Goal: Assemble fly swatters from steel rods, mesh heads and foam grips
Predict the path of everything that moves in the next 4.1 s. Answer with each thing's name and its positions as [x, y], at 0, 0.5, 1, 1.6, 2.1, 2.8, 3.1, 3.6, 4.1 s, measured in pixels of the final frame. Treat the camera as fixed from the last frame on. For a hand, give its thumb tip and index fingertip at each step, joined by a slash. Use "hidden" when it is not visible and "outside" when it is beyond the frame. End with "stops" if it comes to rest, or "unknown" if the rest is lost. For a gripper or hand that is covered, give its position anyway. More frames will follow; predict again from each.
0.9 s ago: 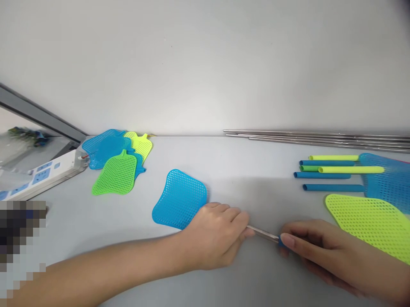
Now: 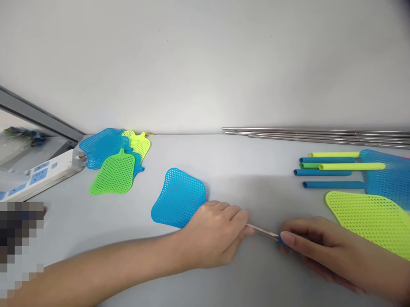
right hand: [278, 244]/[292, 260] [276, 242]/[295, 261] [280, 244]/[297, 263] [282, 245]/[298, 264] [284, 246]/[300, 265] [280, 239]/[290, 260] [279, 240]/[291, 261] [280, 239]/[292, 260] [279, 239]/[296, 261]

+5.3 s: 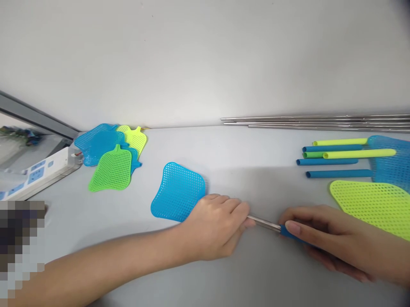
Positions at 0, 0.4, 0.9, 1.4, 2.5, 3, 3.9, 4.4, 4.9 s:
right hand: [281, 231]/[297, 250] [282, 234]/[298, 253] [282, 235]/[291, 249] [283, 238]/[282, 245] [279, 232]/[296, 255] [277, 230]/[291, 249] [276, 229]/[291, 249] [277, 230]/[292, 248] [279, 227]/[288, 243]

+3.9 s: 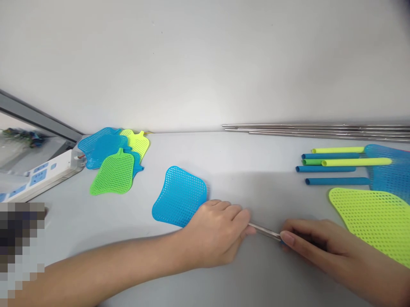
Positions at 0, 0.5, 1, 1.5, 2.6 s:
right hand: [277, 236]/[291, 256] [278, 236]/[292, 255] [279, 234]/[288, 250] [274, 233]/[295, 252] [278, 225]/[288, 250]

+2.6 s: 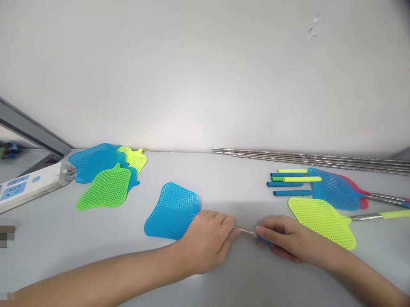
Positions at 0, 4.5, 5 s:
blue mesh fly swatter with steel shaft: [173, 211] [319, 237] [319, 237]
blue foam grip: [263, 240] hidden [402, 218]

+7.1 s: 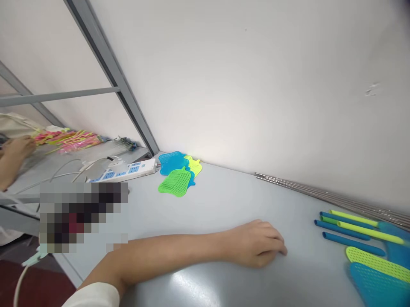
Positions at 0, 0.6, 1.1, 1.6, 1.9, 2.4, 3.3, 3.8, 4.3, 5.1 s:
long telescopic steel rod: hidden hidden [391, 229] [334, 275] [331, 263] [328, 258] [304, 236] [301, 220] [306, 221] [305, 219]
left hand: [273, 251]/[284, 258] [274, 245]/[284, 253] [268, 212]/[271, 208] [241, 193]/[255, 213] [236, 190]/[252, 208] [236, 190]/[253, 207] [218, 181]/[237, 192] [209, 175]/[226, 182] [215, 178]/[228, 184] [216, 178]/[229, 185]

